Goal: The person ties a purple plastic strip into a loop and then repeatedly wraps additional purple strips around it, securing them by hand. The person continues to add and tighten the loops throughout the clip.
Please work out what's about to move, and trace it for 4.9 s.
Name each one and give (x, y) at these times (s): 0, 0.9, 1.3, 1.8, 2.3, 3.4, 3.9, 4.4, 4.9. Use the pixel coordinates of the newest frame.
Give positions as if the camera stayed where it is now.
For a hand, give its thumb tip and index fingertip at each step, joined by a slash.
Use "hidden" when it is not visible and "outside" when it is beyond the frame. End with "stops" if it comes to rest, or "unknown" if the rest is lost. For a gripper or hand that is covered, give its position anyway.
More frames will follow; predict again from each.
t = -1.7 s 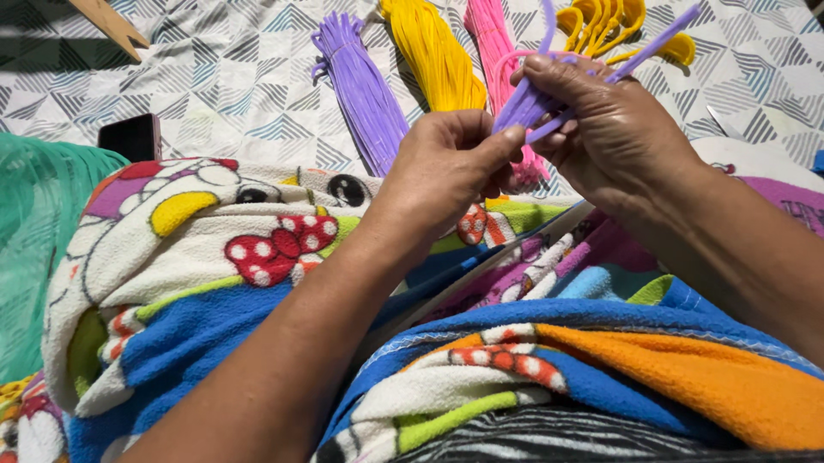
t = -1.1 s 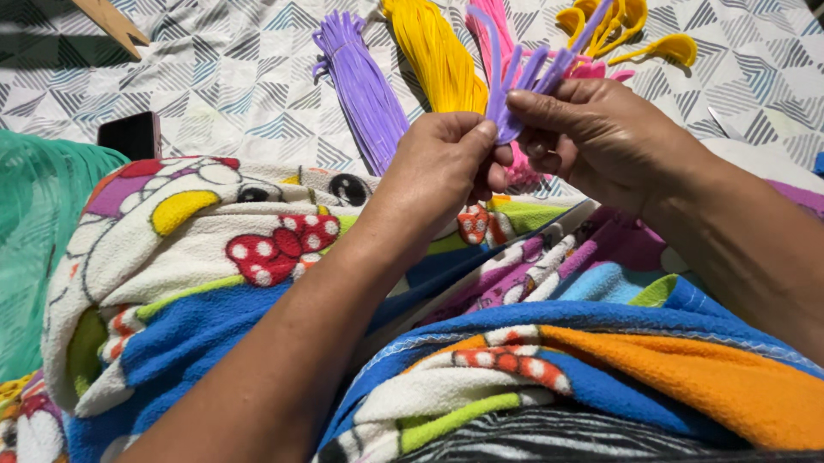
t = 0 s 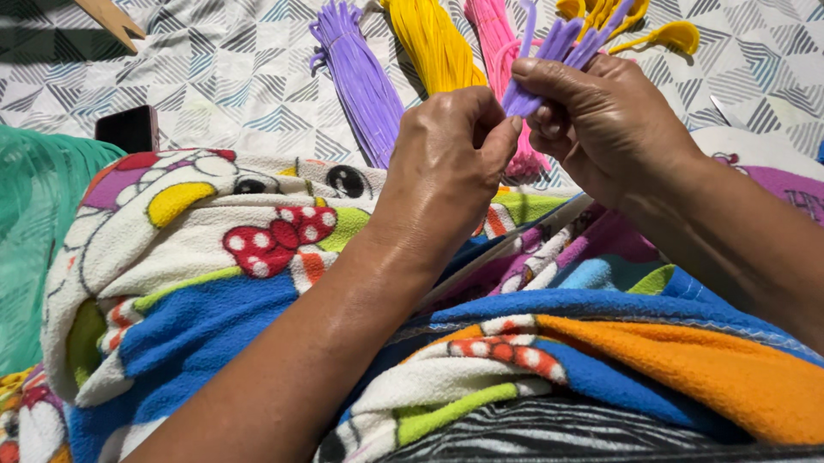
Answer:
purple pipe cleaner petal: (541, 72) (544, 64) (534, 81) (531, 96) (528, 95) (525, 104) (494, 122) (510, 117) (513, 106)
left hand: (518, 116)/(504, 134) (518, 102)/(512, 115) (515, 112)/(515, 144) (526, 99)/(540, 135) (512, 97)/(521, 141) (512, 120)/(510, 169) (509, 111)/(521, 141) (519, 129)/(524, 166) (517, 110)/(520, 152)
right hand: (523, 62)/(536, 79) (531, 56)/(541, 77) (515, 75)/(526, 96) (521, 75)/(525, 80) (545, 40)/(549, 53) (535, 58)/(534, 79) (519, 86)/(507, 106) (525, 74)/(499, 92) (527, 71)/(526, 79)

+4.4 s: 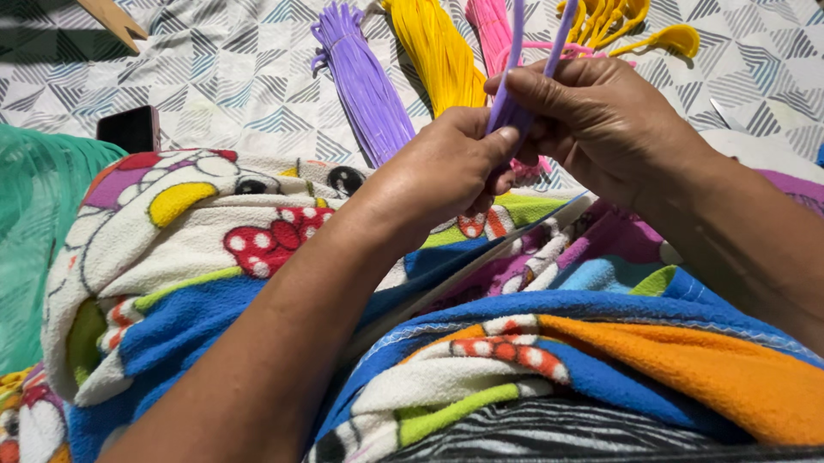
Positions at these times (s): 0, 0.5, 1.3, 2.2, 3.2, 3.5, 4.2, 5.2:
purple pipe cleaner petal: (510, 116) (513, 105) (510, 129) (473, 83) (472, 85) (471, 88) stops
left hand: (519, 127)/(524, 166) (517, 109)/(520, 151) (513, 117)/(502, 154) (492, 63)/(483, 99) (488, 90)/(494, 104) (484, 94)/(488, 108) (481, 101)/(486, 108) (481, 108)/(487, 109)
right hand: (525, 73)/(499, 90) (527, 70)/(526, 78) (544, 77)/(528, 61) (529, 92)/(515, 103) (518, 98)/(507, 108) (522, 92)/(509, 98) (517, 101)/(500, 111) (511, 115)/(499, 123)

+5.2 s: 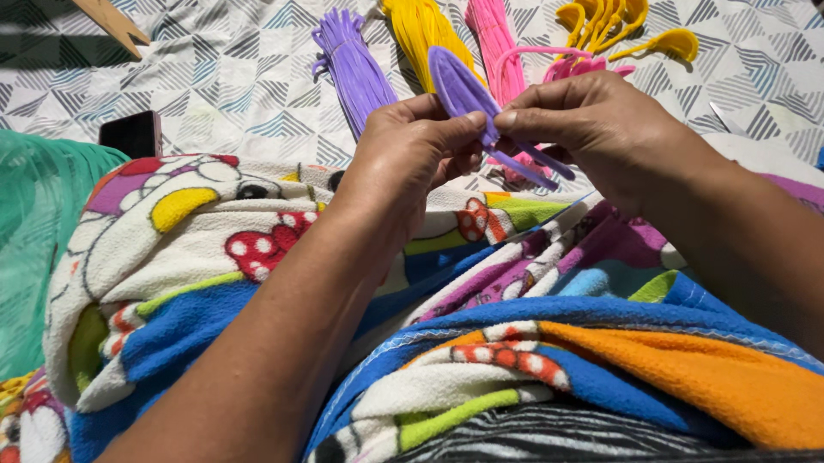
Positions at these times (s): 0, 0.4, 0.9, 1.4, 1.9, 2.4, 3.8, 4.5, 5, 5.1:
purple pipe cleaner petal: (471, 100) (473, 96) (469, 100) (471, 116) (463, 111) (469, 111) (457, 117) (460, 111) (476, 113) (490, 112)
left hand: (479, 115)/(485, 115) (477, 113)/(480, 116) (479, 112)/(480, 118) (487, 130)/(489, 130) (481, 118)/(478, 130) (487, 116)/(484, 130) (474, 113)/(472, 119) (493, 111)/(483, 121) (468, 86)/(470, 111) (456, 85)/(453, 112)
right hand: (509, 121)/(497, 129) (517, 110)/(504, 118) (504, 121)/(494, 132) (505, 136)/(490, 142) (501, 133)/(488, 141) (501, 139)/(486, 148) (500, 124)/(497, 106) (507, 124)/(499, 118) (520, 125)/(513, 117) (529, 123)/(523, 114)

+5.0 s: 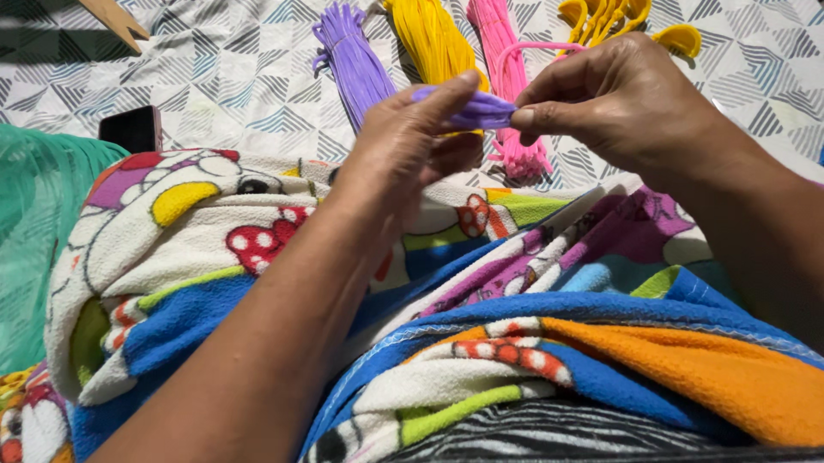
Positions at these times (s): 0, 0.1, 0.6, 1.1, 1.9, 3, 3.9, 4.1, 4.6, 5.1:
purple pipe cleaner petal: (476, 109) (490, 108) (494, 99) (495, 96) (503, 121) (503, 126) (507, 105) (512, 117) (538, 46) (515, 125)
left hand: (468, 81)/(470, 107) (456, 81)/(453, 108) (453, 72)/(457, 97) (453, 72)/(453, 101) (518, 119)/(505, 149) (516, 115)/(506, 154) (502, 106)/(501, 133) (507, 119)/(508, 143) (547, 46)/(550, 75) (481, 122)/(490, 132)
right hand: (521, 121)/(513, 113) (529, 119)/(523, 110) (544, 107)/(533, 108) (545, 104)/(535, 112) (520, 131)/(512, 117) (524, 121)/(526, 99) (549, 94)/(555, 72) (557, 91)/(559, 72) (557, 78)/(533, 84) (549, 117)/(537, 114)

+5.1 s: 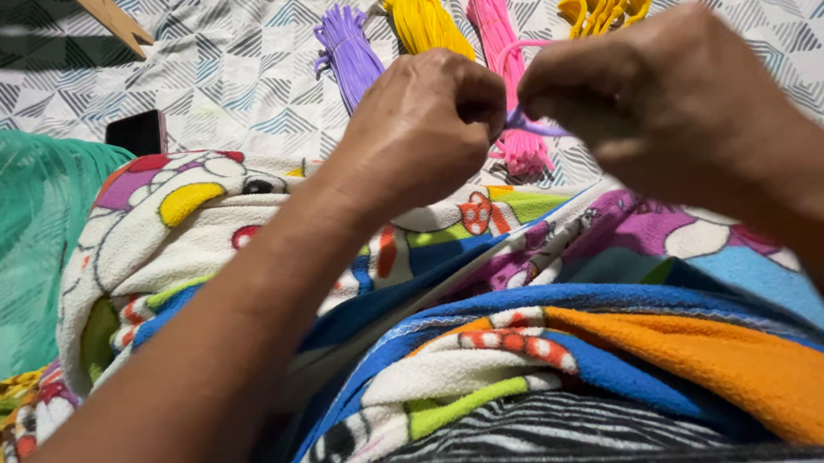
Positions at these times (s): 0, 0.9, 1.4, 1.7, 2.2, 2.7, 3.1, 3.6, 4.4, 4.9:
purple pipe cleaner petal: (510, 120) (494, 115) (496, 91) (491, 109) (501, 130) (514, 137) (509, 134) (514, 143) (494, 105) (482, 93)
left hand: (476, 118)/(486, 127) (491, 109)/(481, 120) (498, 91)/(496, 122) (483, 115)/(488, 130) (496, 133)/(491, 157) (512, 136)/(512, 160) (506, 134)/(503, 160) (509, 139)/(506, 146) (475, 48)/(467, 83) (503, 84)/(511, 107)
right hand: (543, 110)/(532, 108) (527, 117)/(519, 113) (529, 96)/(514, 119) (508, 124)/(495, 141) (517, 117)/(512, 132) (526, 119)/(509, 133) (513, 116)/(515, 117) (525, 128)/(511, 157) (528, 119)/(531, 144) (521, 114)/(507, 138)

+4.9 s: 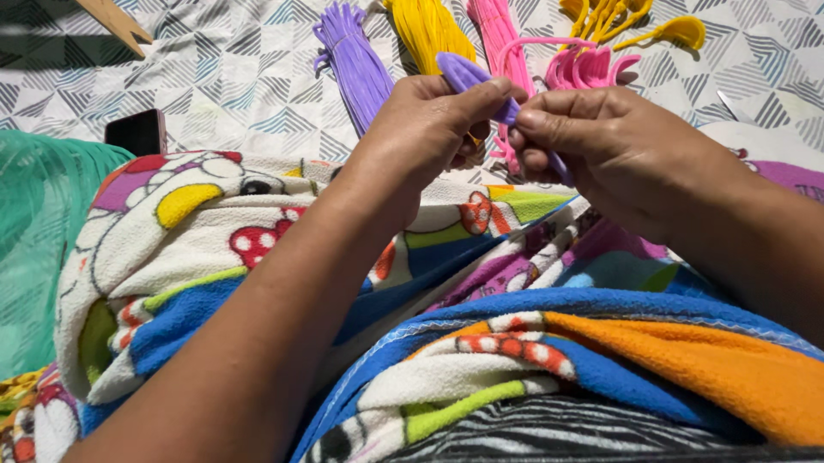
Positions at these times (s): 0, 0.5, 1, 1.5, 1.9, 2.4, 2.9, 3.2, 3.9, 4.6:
purple pipe cleaner petal: (484, 93) (483, 90) (482, 88) (485, 90) (479, 96) (490, 96) (497, 111) (504, 108) (498, 120) (497, 124)
left hand: (506, 84)/(513, 107) (508, 82)/(527, 92) (498, 76)/(498, 115) (479, 89)/(485, 101) (492, 83)/(490, 118) (475, 88)/(478, 120) (488, 104)/(487, 117) (491, 103)/(490, 118) (492, 111)/(488, 116) (490, 111)/(492, 122)
right hand: (524, 115)/(509, 138) (520, 118)/(522, 152) (521, 115)/(508, 145) (520, 116)/(517, 145) (516, 114)/(511, 152) (524, 107)/(519, 143) (515, 109)/(492, 130) (525, 110)/(514, 115) (523, 117)/(513, 126) (519, 118)/(513, 128)

